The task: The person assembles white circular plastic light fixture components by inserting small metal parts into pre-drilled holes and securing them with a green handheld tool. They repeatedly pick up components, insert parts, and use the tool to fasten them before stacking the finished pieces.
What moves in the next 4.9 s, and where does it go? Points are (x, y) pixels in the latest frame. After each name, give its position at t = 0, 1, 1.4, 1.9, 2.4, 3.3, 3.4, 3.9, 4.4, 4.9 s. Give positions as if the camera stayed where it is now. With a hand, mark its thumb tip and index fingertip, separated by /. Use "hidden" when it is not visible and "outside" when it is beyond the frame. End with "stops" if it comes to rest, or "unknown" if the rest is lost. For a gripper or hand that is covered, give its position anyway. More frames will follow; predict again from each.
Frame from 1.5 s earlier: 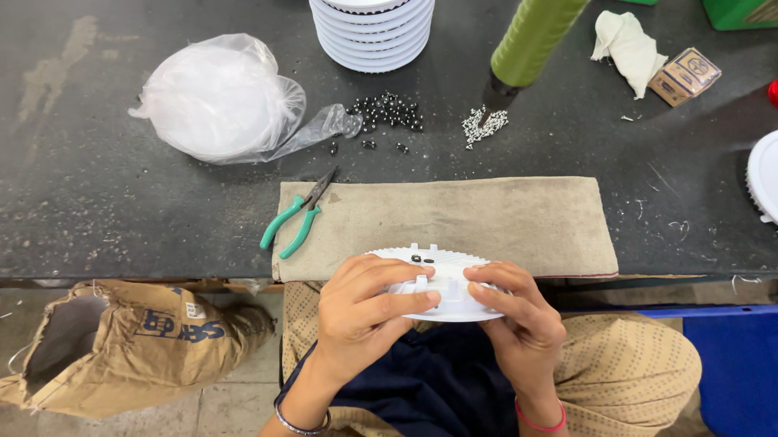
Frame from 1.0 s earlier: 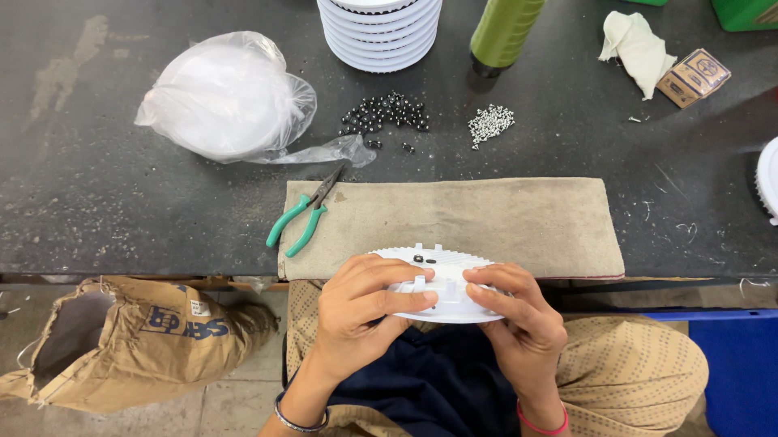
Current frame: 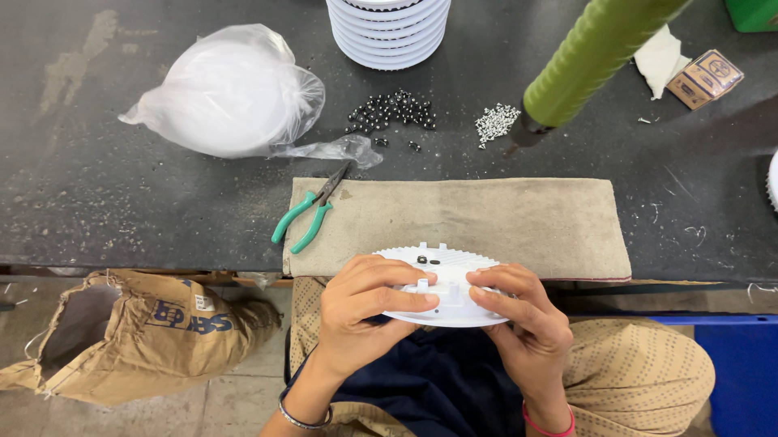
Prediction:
white round plastic light fixture: (445, 289) (445, 290) (443, 291) (443, 290) (445, 290) (449, 284) (452, 273) (458, 257) (430, 234) (427, 233)
left hand: (427, 315)/(427, 301) (422, 317)/(429, 301) (420, 322)/(425, 304) (423, 319)/(425, 303) (428, 320)/(428, 304) (431, 313)/(439, 294) (434, 303)/(445, 281) (429, 273)/(436, 252) (410, 240)/(409, 217) (416, 240)/(415, 219)
right hand: (468, 317)/(476, 292) (465, 314)/(474, 292) (460, 319)/(472, 292) (460, 319)/(471, 290) (461, 320)/(473, 290) (472, 308)/(479, 278) (472, 293)/(483, 263) outside (455, 273)/(526, 227) (433, 260)/(494, 228)

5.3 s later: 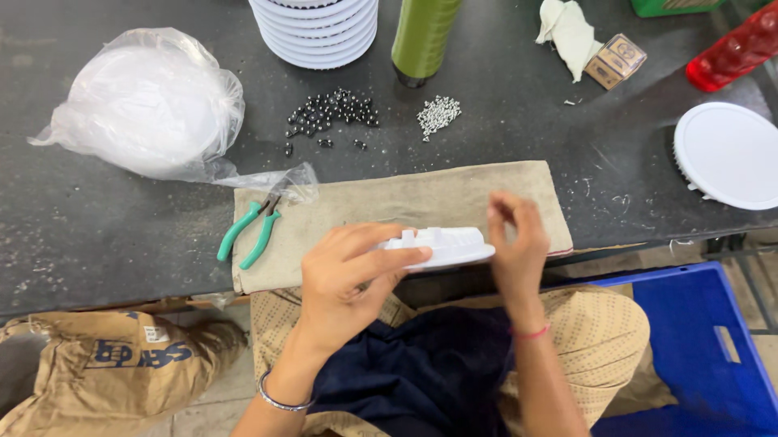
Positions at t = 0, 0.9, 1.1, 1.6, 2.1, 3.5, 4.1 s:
white round plastic light fixture: (425, 248) (417, 264) (410, 270) (411, 270) (405, 270) (420, 257) (420, 257)
green electric screwdriver: (424, 39) (424, 39) (424, 39) (424, 39) (424, 39) (662, 212) (651, 194)
small silver screw: hidden hidden hidden hidden (404, 278) (421, 262) (420, 261)
left hand: (407, 265)/(421, 249) (385, 292)/(411, 265) (373, 302)/(400, 279) (374, 297)/(401, 276) (387, 293)/(396, 268) (395, 280)/(405, 256) (398, 278)/(407, 253)
right hand: (494, 208)/(496, 196) (428, 138)/(425, 137) (435, 143)/(434, 134) (449, 281)/(433, 266) (433, 297)/(415, 286) (600, 192)/(569, 238) (551, 190)/(544, 229)

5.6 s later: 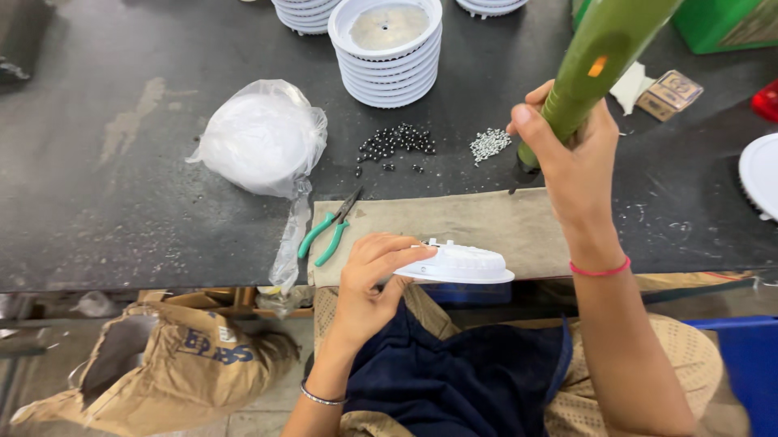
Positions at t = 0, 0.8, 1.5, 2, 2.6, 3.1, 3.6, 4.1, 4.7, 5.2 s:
white round plastic light fixture: (445, 262) (436, 259) (467, 267) (465, 275) (463, 273) (461, 265) (462, 265) (462, 265) (457, 269) (448, 270)
green electric screwdriver: (586, 75) (443, 39) stops
left hand: (409, 276)/(426, 250) (379, 263)/(356, 234) (451, 292)/(458, 262) (438, 292)/(461, 280) (431, 297)/(455, 278) (433, 285)/(455, 265) (438, 284)/(457, 263) (439, 283)/(461, 262) (436, 286)/(445, 264) (441, 283)/(441, 261)
right hand: (521, 111)/(535, 97) (452, 297)/(474, 239) (498, 278)/(488, 253) (506, 294)/(488, 260) (505, 291)/(487, 257) (573, 261)/(588, 177) (484, 172)/(487, 165) (478, 164)/(483, 165) (487, 281)/(478, 276) (469, 281)/(457, 279)

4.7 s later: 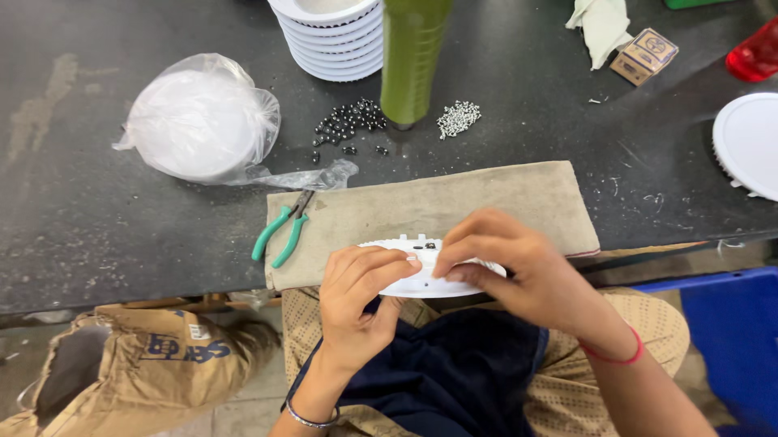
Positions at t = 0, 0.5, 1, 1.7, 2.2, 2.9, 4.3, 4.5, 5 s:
white round plastic light fixture: (425, 268) (416, 270) (413, 270) (416, 271) (416, 267) (420, 265) (450, 253) stops
green electric screwdriver: (412, 61) (412, 61) (412, 61) (412, 61) (412, 61) (412, 61) (682, 158) (670, 152) (668, 135)
left hand: (405, 286)/(412, 265) (410, 284)/(407, 262) (409, 289)/(407, 263) (409, 289)/(411, 265) (408, 284)/(406, 258) (417, 281)/(406, 262) (432, 267)/(428, 249) stops
right hand: (459, 280)/(449, 275) (439, 282)/(425, 282) (439, 282)/(420, 279) (445, 287)/(424, 283) (449, 279)/(423, 275) (461, 271)/(428, 266) (597, 159)/(583, 183) (547, 163)/(546, 191) (513, 162)/(522, 192)

